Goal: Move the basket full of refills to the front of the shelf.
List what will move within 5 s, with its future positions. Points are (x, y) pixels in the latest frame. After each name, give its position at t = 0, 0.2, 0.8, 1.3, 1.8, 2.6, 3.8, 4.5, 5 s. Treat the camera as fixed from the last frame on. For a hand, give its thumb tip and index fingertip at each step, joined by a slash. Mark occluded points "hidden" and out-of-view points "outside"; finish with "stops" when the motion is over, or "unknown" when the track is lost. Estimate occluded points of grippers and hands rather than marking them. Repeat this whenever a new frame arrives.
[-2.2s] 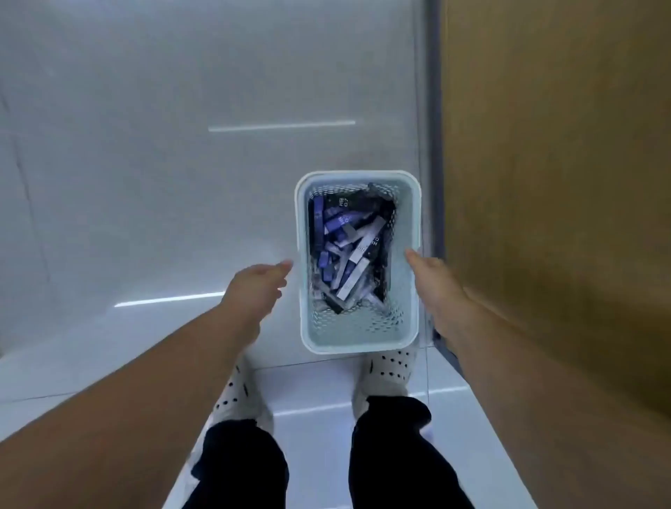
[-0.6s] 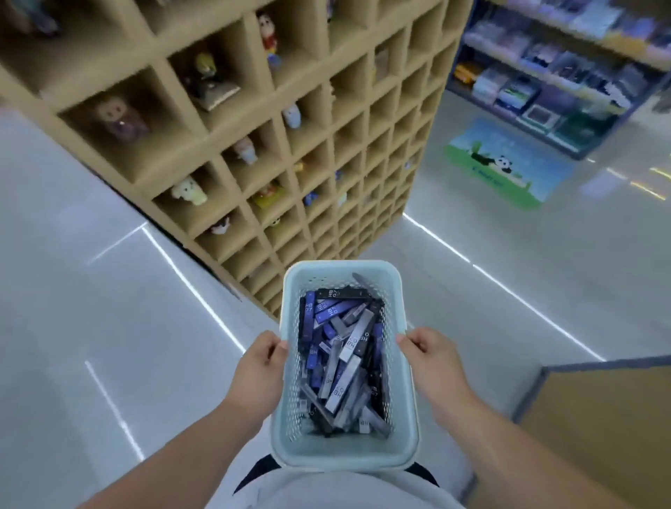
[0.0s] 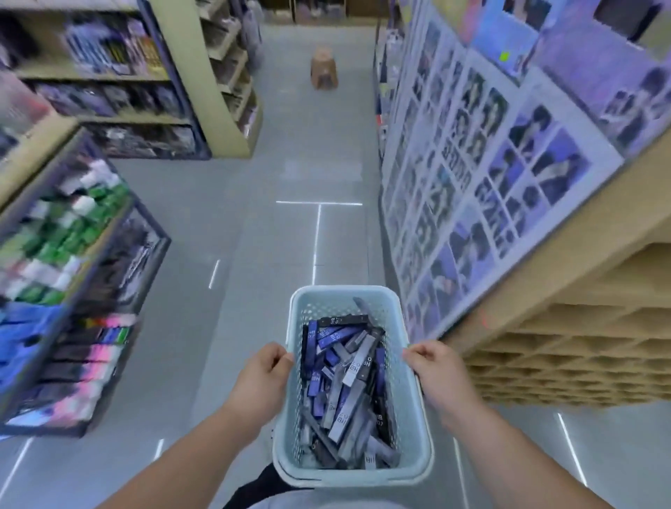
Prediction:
light blue plastic basket: (350, 384) (295, 303) (287, 139) (293, 67) (296, 21) outside outside outside (365, 12)
left hand: (289, 351)/(286, 371) (240, 277)/(235, 293) (250, 124)/(248, 136) (267, 59)/(266, 67) (277, 12)/(275, 16) outside outside outside (366, 5)/(361, 7)
right hand: (399, 353)/(404, 366) (344, 275)/(346, 286) (319, 128)/(320, 131) (318, 59)/(318, 61) (318, 17)/(317, 19) outside outside outside (368, 16)/(370, 18)

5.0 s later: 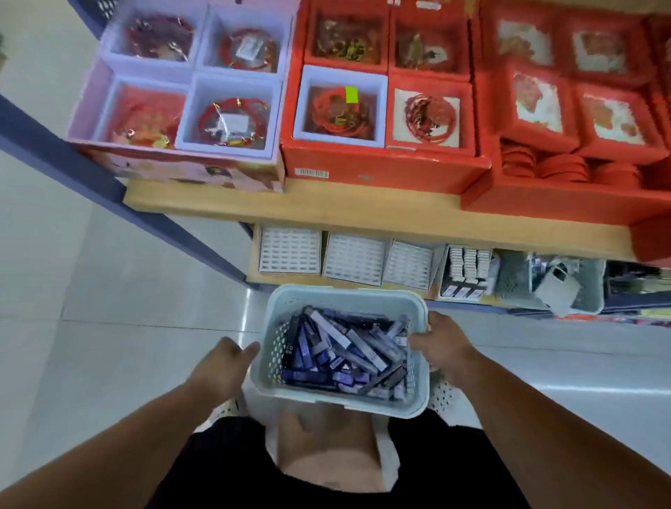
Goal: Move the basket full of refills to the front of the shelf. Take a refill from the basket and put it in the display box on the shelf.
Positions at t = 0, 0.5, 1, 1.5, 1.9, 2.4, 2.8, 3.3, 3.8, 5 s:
light blue plastic basket: (343, 351) (340, 335) (331, 333) (327, 330) stops
left hand: (256, 339)/(243, 360) (290, 324)/(295, 320) (282, 317)/(285, 318) (281, 316)/(283, 320) (282, 313)/(287, 321) stops
right hand: (410, 342)/(412, 333) (387, 336)/(385, 323) (375, 331)/(376, 329) (364, 323)/(369, 326) (338, 317)/(345, 308) (325, 344)/(341, 313) (320, 346)/(329, 318) (323, 340)/(329, 330) (296, 328)/(321, 314) (309, 333)/(312, 326)

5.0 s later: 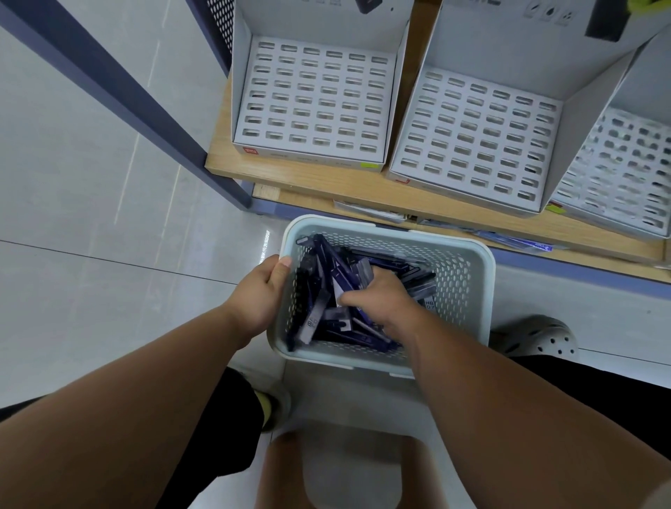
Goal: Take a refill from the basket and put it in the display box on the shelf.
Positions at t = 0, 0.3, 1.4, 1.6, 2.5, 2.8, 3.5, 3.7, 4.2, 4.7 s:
bunch of refill cases: (354, 285) (373, 294) (416, 294) (418, 293) (646, 85) (545, 26) (548, 3) outside (513, 3) outside
translucent grey refill case: hidden hidden (326, 279) (347, 286) (234, 41) (242, 35) (280, 139) (259, 109) (250, 43) (254, 45)
translucent grey refill case: (341, 299) (360, 300) (402, 306) (403, 304) (546, 108) (463, 65) (480, 31) (477, 17) (450, 27) (451, 26)
left hand: (285, 253)/(300, 267) (285, 253)/(299, 269) (306, 313)/(325, 271) (320, 300)/(318, 298) outside outside (264, 78)/(259, 98) (242, 54)/(239, 68) (230, 23)/(242, 29) (225, 7)/(244, 18)
right hand: (338, 302)/(347, 288) (356, 301)/(365, 290) (400, 303)/(409, 289) (401, 301)/(409, 290) (557, 69)/(586, 54) (450, 26)/(476, 12) outside outside outside (433, 8)/outside

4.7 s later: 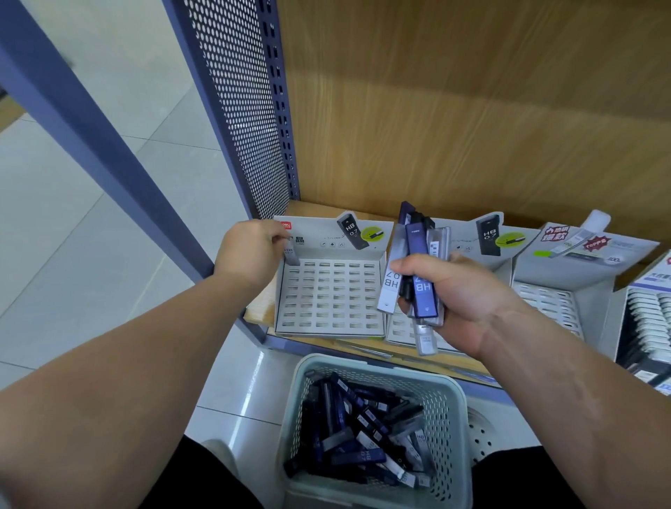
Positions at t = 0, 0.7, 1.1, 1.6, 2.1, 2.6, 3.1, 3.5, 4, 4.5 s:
bunch of refill cases: (417, 271) (411, 273) (408, 269) (408, 269) (417, 271) (426, 271) (427, 272) (423, 275) (393, 298) (394, 291)
translucent grey refill case: (393, 279) (385, 276) (375, 250) (299, 247) (289, 263) (291, 261) (294, 263) (292, 262) hidden hidden
blue refill case: hidden hidden hidden hidden hidden hidden hidden (404, 239) (364, 264) (359, 267)
left hand: (277, 236)/(286, 239) (379, 279)/(369, 293) (365, 277)/(364, 277) (275, 258)/(270, 258) (276, 249)/(280, 247) (278, 246)/(288, 244) (285, 251)/(296, 251) (278, 252)/(296, 248) (360, 242)/(376, 237) (353, 238)/(356, 233)
right hand: (386, 268)/(400, 266) (380, 266)/(392, 257) (374, 251)/(378, 253) (373, 257)/(382, 255) (385, 261)/(394, 255) (394, 260)/(401, 253) (394, 262)/(402, 254) (389, 267)/(398, 259) (360, 303)/(357, 287) (367, 291)/(361, 280)

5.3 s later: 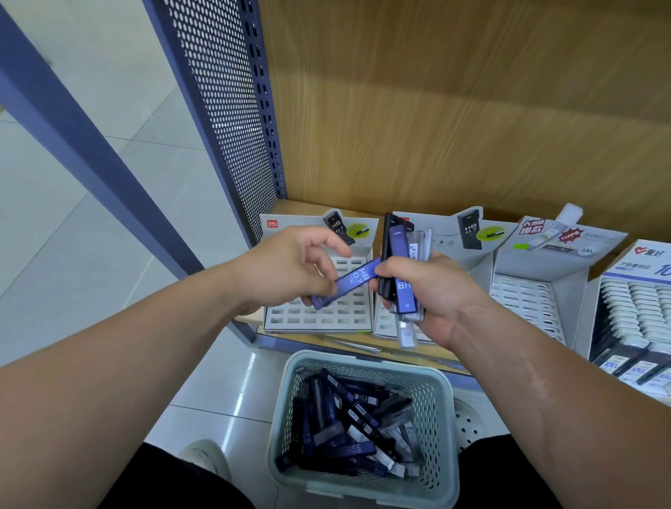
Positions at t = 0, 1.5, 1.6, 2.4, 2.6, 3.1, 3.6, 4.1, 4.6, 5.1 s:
bunch of refill cases: (404, 273) (414, 273) (416, 273) (417, 273) (415, 273) (411, 274) (385, 292) (400, 275) (403, 275) (407, 275)
blue refill case: (347, 283) (293, 251) (293, 250) (294, 249) (295, 251) (298, 253) (297, 252) stops
black refill case: hidden (397, 258) (399, 258) (399, 258) (397, 258) (393, 258) (363, 274) (343, 257) (361, 288) (304, 259)
left hand: (332, 292)/(349, 260) (280, 238)/(286, 238) (278, 236)/(285, 239) (281, 237)/(289, 239) (283, 240)/(291, 243) (289, 242)/(298, 247) (356, 246)/(367, 249) (318, 260)/(309, 249) (349, 313)/(378, 241) (307, 245)/(299, 230)
right hand: (372, 269)/(379, 261) (381, 270)/(388, 263) (383, 270)/(391, 263) (384, 270)/(393, 259) (382, 272)/(391, 261) (379, 275)/(381, 265) (353, 299)/(356, 280) (366, 271)/(372, 265) (365, 267)/(376, 254) (377, 273)/(387, 262)

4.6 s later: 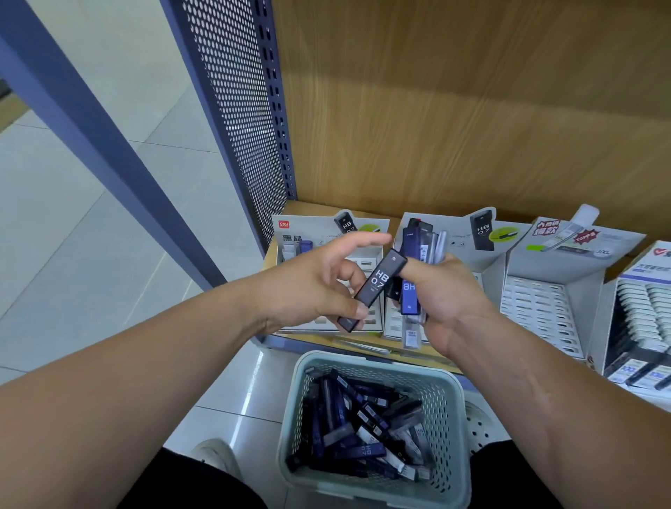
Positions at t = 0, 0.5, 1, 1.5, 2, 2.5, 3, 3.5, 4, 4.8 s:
bunch of refill cases: (415, 276) (419, 276) (427, 276) (438, 276) (433, 278) (401, 294) (378, 297) (404, 275) (376, 290) (414, 280)
black refill case: (373, 289) (316, 260) (317, 240) (319, 250) (322, 253) (322, 251) stops
black refill case: (396, 278) (401, 280) (412, 280) (421, 279) (417, 282) (386, 295) (362, 295) (343, 260) (321, 313) (318, 255)
left hand: (362, 313)/(390, 242) (318, 246)/(311, 230) (308, 234)/(303, 230) (307, 242)/(309, 242) (307, 244)/(319, 245) (374, 237)/(382, 241) (352, 248)/(363, 248) (313, 254)/(313, 251) (336, 304)/(352, 281) (306, 250)/(309, 248)
right hand: (377, 267)/(388, 254) (389, 274)/(398, 263) (398, 274)/(405, 266) (405, 276)/(416, 266) (402, 274)/(410, 267) (369, 298)/(368, 283) (346, 305)/(350, 289) (367, 265)/(377, 255) (337, 293)/(349, 275) (377, 275)/(384, 266)

